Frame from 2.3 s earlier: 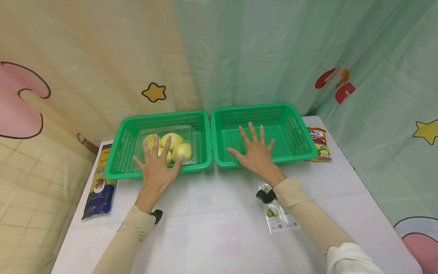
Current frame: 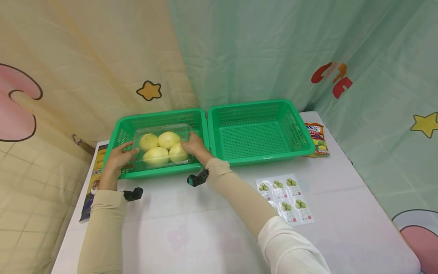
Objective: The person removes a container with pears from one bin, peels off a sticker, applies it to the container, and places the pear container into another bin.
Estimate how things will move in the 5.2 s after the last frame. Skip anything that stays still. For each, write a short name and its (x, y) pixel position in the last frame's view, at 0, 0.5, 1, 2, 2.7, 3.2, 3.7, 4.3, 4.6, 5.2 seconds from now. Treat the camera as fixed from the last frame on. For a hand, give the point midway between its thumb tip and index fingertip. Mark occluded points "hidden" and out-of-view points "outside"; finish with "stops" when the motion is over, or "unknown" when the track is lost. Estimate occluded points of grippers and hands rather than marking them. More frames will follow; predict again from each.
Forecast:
left hand: (132, 144) (131, 144) (130, 143) (126, 138) (123, 137) (119, 136) (117, 136) (115, 140) (115, 143) (117, 146)
right hand: (185, 135) (183, 136) (183, 135) (181, 130) (182, 130) (181, 127) (183, 126) (191, 129) (193, 131) (196, 133)

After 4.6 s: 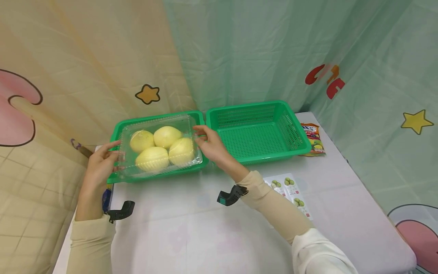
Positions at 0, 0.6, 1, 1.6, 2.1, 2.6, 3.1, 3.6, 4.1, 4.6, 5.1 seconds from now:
clear plastic container of pears: (160, 146) (163, 148) (166, 151) (173, 156) (176, 159) (183, 165) (188, 172) (192, 177) (196, 182) (200, 188) (201, 190)
left hand: (116, 146) (117, 148) (119, 151) (129, 154) (130, 155) (135, 160) (141, 165) (146, 168) (149, 174) (154, 180) (156, 181)
right hand: (192, 133) (195, 134) (198, 136) (207, 139) (210, 141) (216, 145) (222, 151) (226, 155) (231, 158) (234, 161) (235, 164)

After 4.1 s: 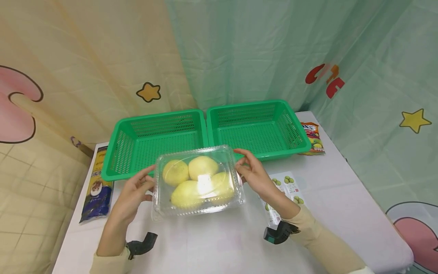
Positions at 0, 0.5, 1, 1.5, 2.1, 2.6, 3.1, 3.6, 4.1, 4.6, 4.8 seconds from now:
clear plastic container of pears: (198, 181) (203, 187) (204, 189) (207, 196) (210, 198) (210, 194) stops
left hand: (152, 173) (157, 179) (159, 180) (165, 185) (171, 190) stops
right hand: (233, 157) (236, 159) (238, 163) (237, 171) (238, 178) (238, 177) (238, 176) (240, 176) (257, 180) (263, 181) (261, 182)

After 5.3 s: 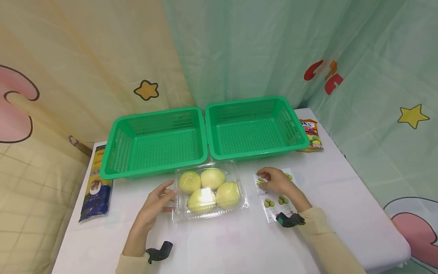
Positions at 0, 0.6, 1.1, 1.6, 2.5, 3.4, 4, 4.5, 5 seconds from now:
left hand: (172, 186) (172, 186) (172, 186) (172, 186) (172, 185) (219, 191) (265, 210) (270, 214) (269, 217)

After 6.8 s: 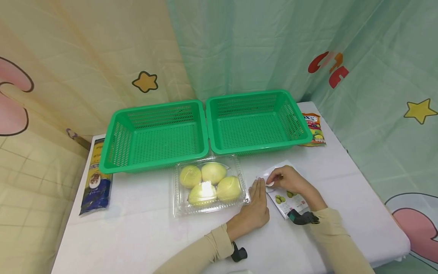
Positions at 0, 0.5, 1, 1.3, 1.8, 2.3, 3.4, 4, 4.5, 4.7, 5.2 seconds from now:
pear label sticker: (270, 185) (274, 186) (278, 187) (280, 187) (289, 182) (286, 181) (250, 185) (233, 177) (218, 175) (215, 176) (212, 178)
white sheet of pear stickers: (284, 192) (285, 190) (286, 185) stops
right hand: (270, 185) (273, 186) (278, 188) (281, 188) (289, 182) (283, 177) (246, 177) (234, 169) (215, 166) (212, 167) (209, 170)

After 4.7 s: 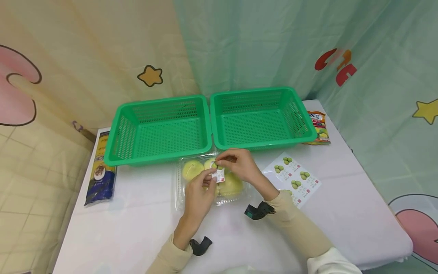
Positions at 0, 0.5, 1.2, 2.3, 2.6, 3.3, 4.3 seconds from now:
left hand: (215, 175) (212, 176) (211, 179) (211, 173) (210, 174) (207, 173) (182, 169)
right hand: (215, 162) (212, 165) (211, 167) (212, 170) (213, 175) (217, 185) (245, 164)

